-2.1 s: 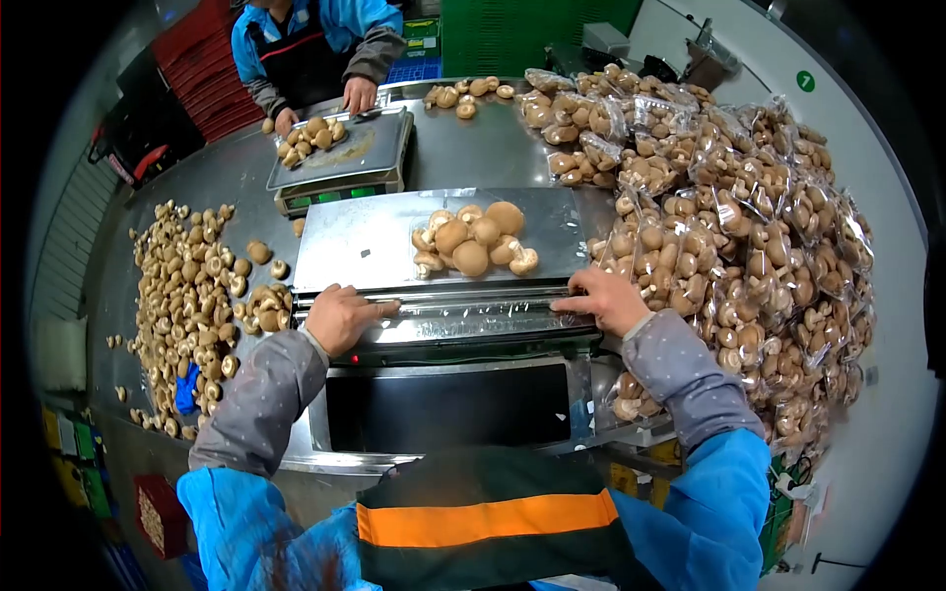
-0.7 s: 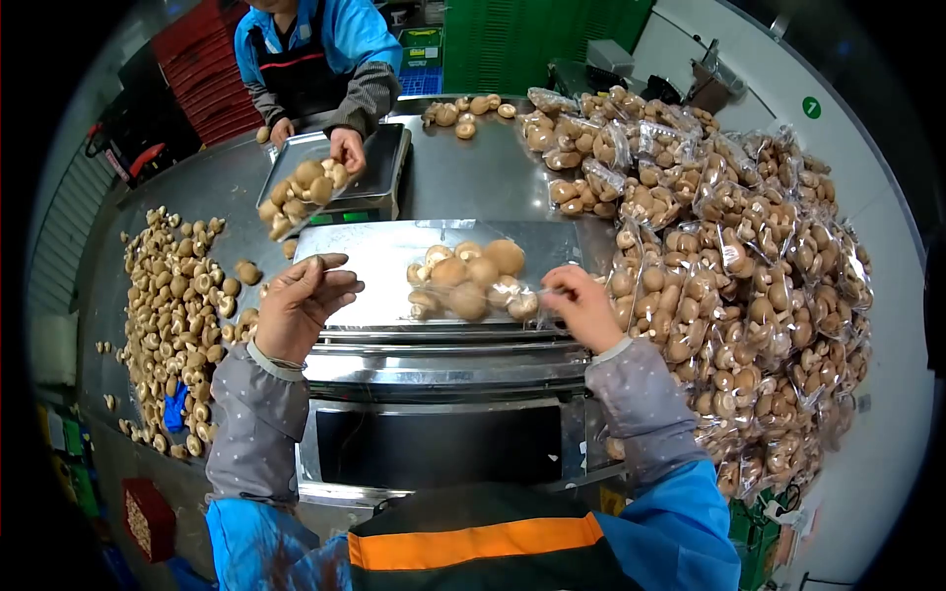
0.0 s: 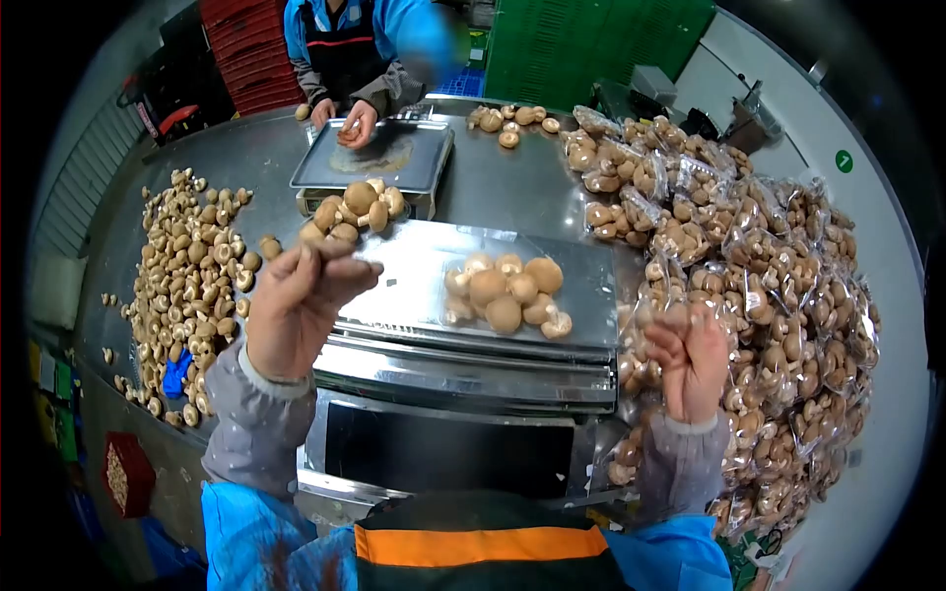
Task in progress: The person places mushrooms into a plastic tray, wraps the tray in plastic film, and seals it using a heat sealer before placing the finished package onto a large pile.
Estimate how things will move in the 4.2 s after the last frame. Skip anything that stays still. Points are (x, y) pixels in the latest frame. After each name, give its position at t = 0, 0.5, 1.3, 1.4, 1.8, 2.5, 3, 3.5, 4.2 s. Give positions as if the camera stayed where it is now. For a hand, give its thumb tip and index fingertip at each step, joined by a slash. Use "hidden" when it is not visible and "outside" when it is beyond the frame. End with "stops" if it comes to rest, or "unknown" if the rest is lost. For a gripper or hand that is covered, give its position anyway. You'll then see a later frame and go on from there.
clear tray of mushrooms: (506, 294) (506, 298) (474, 450) (467, 466) (468, 457) (479, 550) (460, 526) (845, 337) hidden
clear tray of mushrooms: (352, 214) (352, 214) (352, 214) (352, 214) (352, 214) (352, 214) (352, 214) (352, 214) (387, 215)
clear plastic film: (503, 313) (508, 289) (469, 387) (466, 360) stops
left hand: (296, 252)/(340, 251) (459, 264)/(461, 257) (432, 423)/(408, 435) (418, 440)/(394, 451) (379, 423)/(381, 427) (454, 521)/(468, 488) (492, 550)/(530, 527) (514, 481)/(518, 479) (398, 218)/(376, 191)
right hand: (708, 318)/(697, 311) (557, 271)/(554, 267) (525, 428)/(524, 429) (521, 443)/(524, 457) (547, 450)/(531, 452) (463, 544)/(466, 544) (514, 573)/(505, 518) (831, 345)/(837, 338) (780, 333)/(788, 318)

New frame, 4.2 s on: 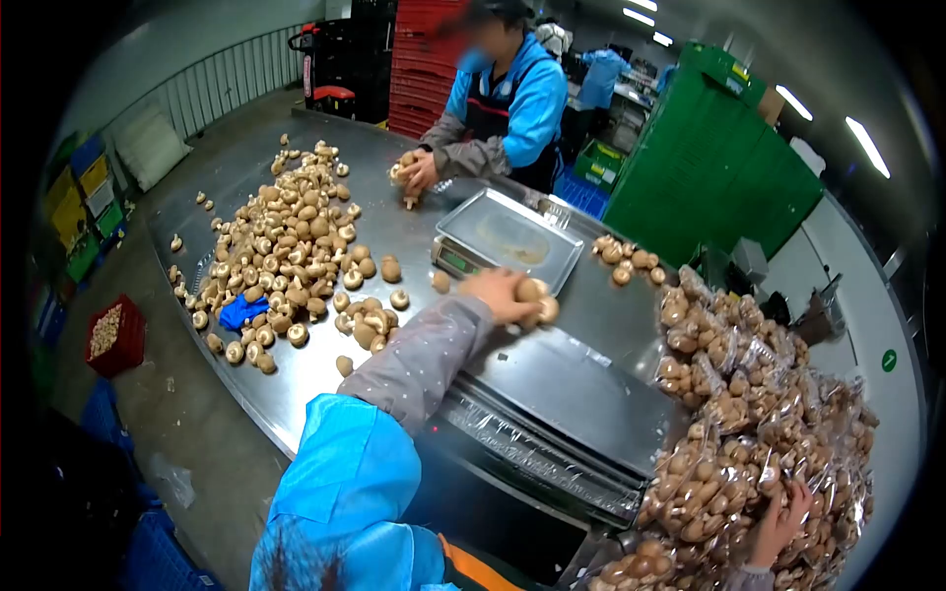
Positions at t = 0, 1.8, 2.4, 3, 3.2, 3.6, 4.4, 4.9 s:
clear tray of mushrooms: (520, 300) (578, 401) (540, 475) (490, 525) (482, 532) (491, 551) (540, 549) (746, 377)
clear plastic film: (525, 451) (587, 380) (543, 457) stops
left hand: (538, 310)/(525, 278) (551, 319)/(552, 321) (533, 422)/(496, 442) (448, 466)/(440, 476) (421, 456)/(412, 467) (476, 481)/(474, 473) (514, 529)/(514, 548) (495, 517)/(497, 522)
right hand: (781, 494)/(791, 484) (661, 378)/(658, 381) (603, 458)/(585, 489) (568, 537)/(559, 546) (579, 547)/(567, 562) (513, 538)/(512, 540) (576, 575)/(593, 529) (737, 399)/(719, 393)

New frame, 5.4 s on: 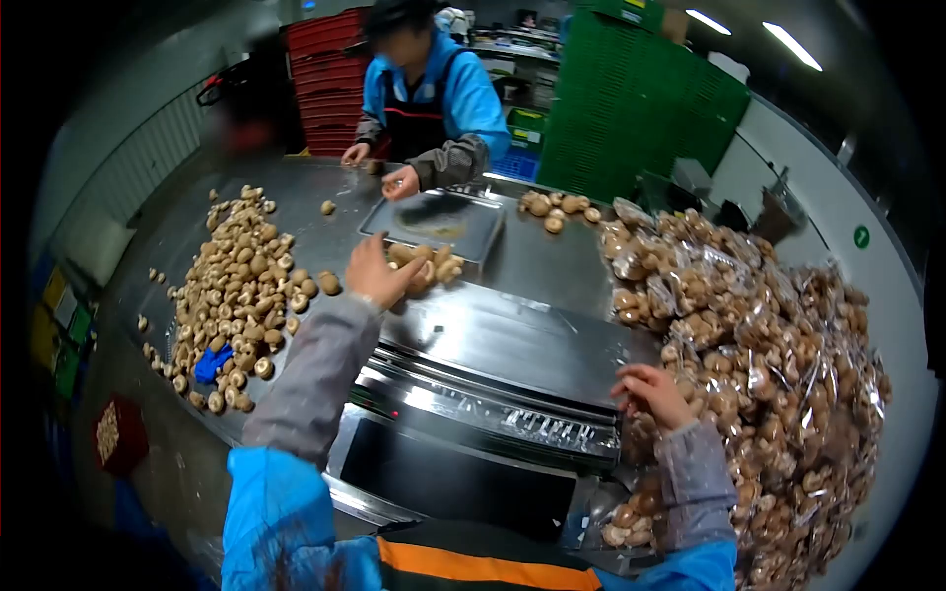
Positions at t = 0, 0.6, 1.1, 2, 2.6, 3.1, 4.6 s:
clear tray of mushrooms: (423, 267) (536, 350) (524, 348) (534, 353) stops
left hand: (419, 261)/(384, 235) (535, 350)/(529, 324) (486, 377)/(531, 313) (527, 340)/(531, 323) (521, 346)/(532, 319) (523, 347)/(532, 322) (438, 340)/(453, 333)
right hand: (629, 379)/(618, 373) (558, 370)/(572, 339) (571, 365)/(581, 341) (585, 341)/(592, 319) (569, 316)/(568, 316) (567, 320)/(565, 321) (614, 399)/(610, 378)

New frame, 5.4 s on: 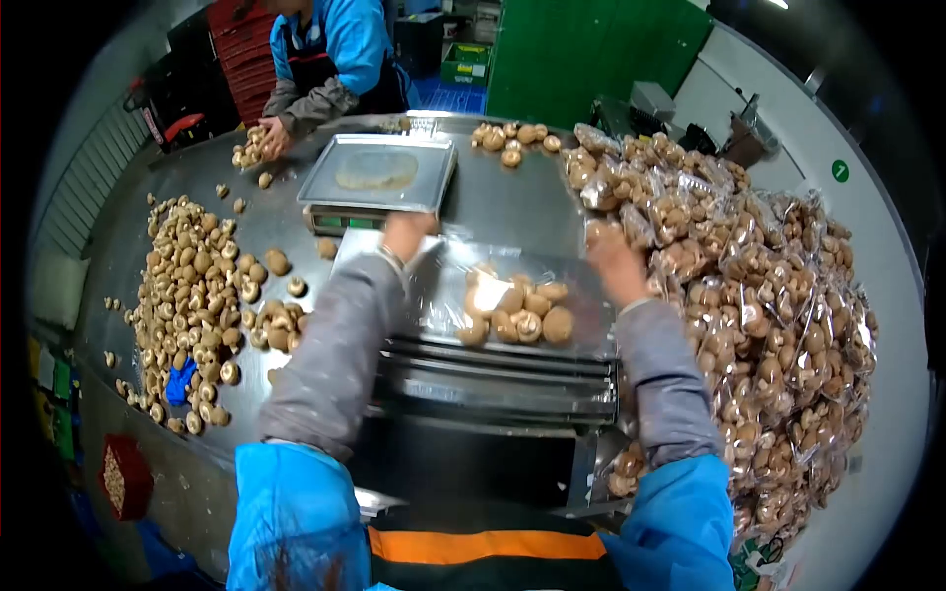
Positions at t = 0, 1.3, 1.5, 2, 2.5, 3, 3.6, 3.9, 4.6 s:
clear tray of mushrooms: (514, 307) (481, 485) (477, 478) (462, 487) (485, 566) (480, 565) (789, 526) (789, 494) hidden
clear plastic film: (511, 288) (484, 376) stops
left hand: (433, 230)/(431, 228) (412, 461)/(391, 470) (381, 435)/(379, 454) (343, 439)/(341, 448) (483, 543)/(499, 503) (552, 558)/(567, 554) (577, 495)/(578, 500) (577, 491)/(580, 496) (437, 349)/(426, 329)
right hand: (600, 257)/(597, 253) (540, 473)/(544, 486) (566, 466)/(559, 476) (570, 460)/(572, 468) (515, 506)/(526, 494) outside/(492, 549) (794, 553)/(797, 538) (795, 506)/(791, 509) (750, 381)/(755, 369)

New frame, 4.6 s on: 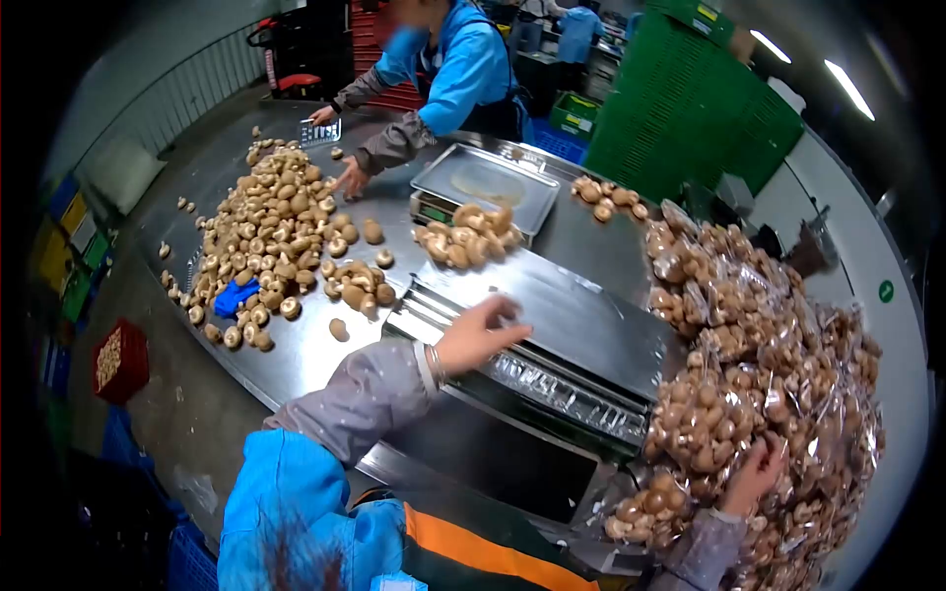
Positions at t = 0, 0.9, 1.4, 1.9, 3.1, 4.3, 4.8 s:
clear tray of mushrooms: (467, 236) (551, 284) (555, 312) (576, 320) (572, 326) (496, 465) (496, 471)
clear plastic film: (540, 384) (540, 384) (540, 384) (540, 384) (574, 312) (518, 376) (518, 376)
left hand: (527, 330)/(518, 315) (541, 310)/(551, 258) (558, 330)/(568, 284) (568, 342)/(580, 284) (536, 243)/(541, 244) (445, 402)/(439, 415) (446, 405)/(445, 406)
right hand: (762, 444)/(769, 434) (572, 280)/(593, 249) (562, 311)/(572, 286) (572, 313)/(585, 282) (653, 296)/(656, 289) (574, 478)/(565, 485) (572, 467)/(575, 475)

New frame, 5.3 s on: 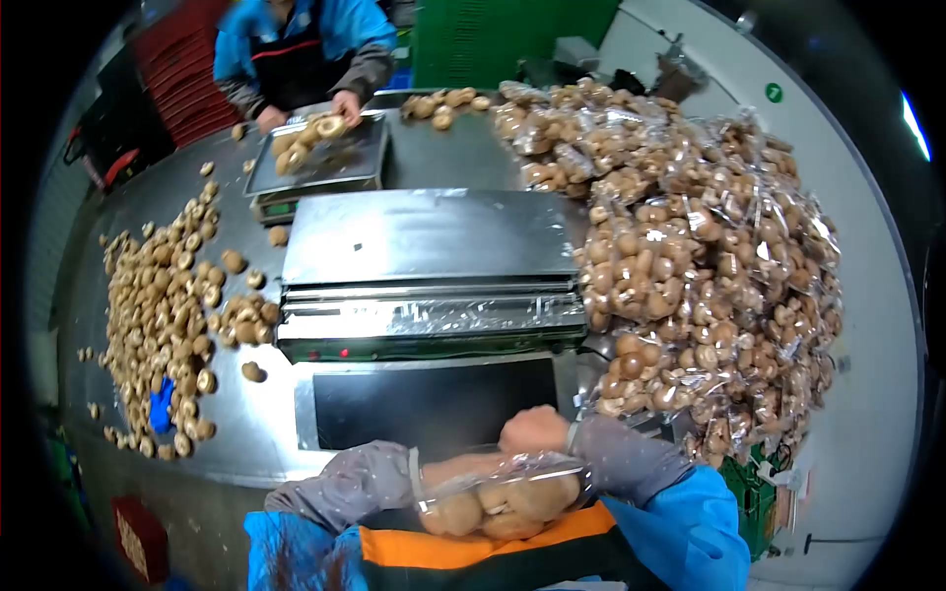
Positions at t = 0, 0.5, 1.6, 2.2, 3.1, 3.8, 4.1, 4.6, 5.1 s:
clear tray of mushrooms: (500, 498) (552, 361) hidden hidden hidden hidden hidden hidden hidden
clear tray of mushrooms: (310, 140) (310, 140) (327, 206) (332, 191) (452, 244) (445, 244) (448, 237) (438, 238) (438, 238)
clear plastic film: (436, 315) (436, 315) (436, 315) (436, 315) (436, 315) (436, 315) (436, 315) (446, 315) (439, 219)
left hand: (518, 465)/(550, 434) (491, 413)/(505, 407) (318, 256)/(311, 250) (300, 203)/(283, 179) (431, 241)/(427, 203) (434, 233)/(432, 206) (430, 226)/(423, 191) (355, 311)/(374, 297) (359, 179)/(364, 181)
right hand: (514, 452)/(508, 432) (583, 338)/(561, 313) (361, 261)/(350, 242) (332, 177)/(321, 149) (444, 232)/(451, 200) (446, 252)/(445, 206) (454, 252)/(452, 202) (555, 302)/(547, 299) (505, 172)/(505, 169)

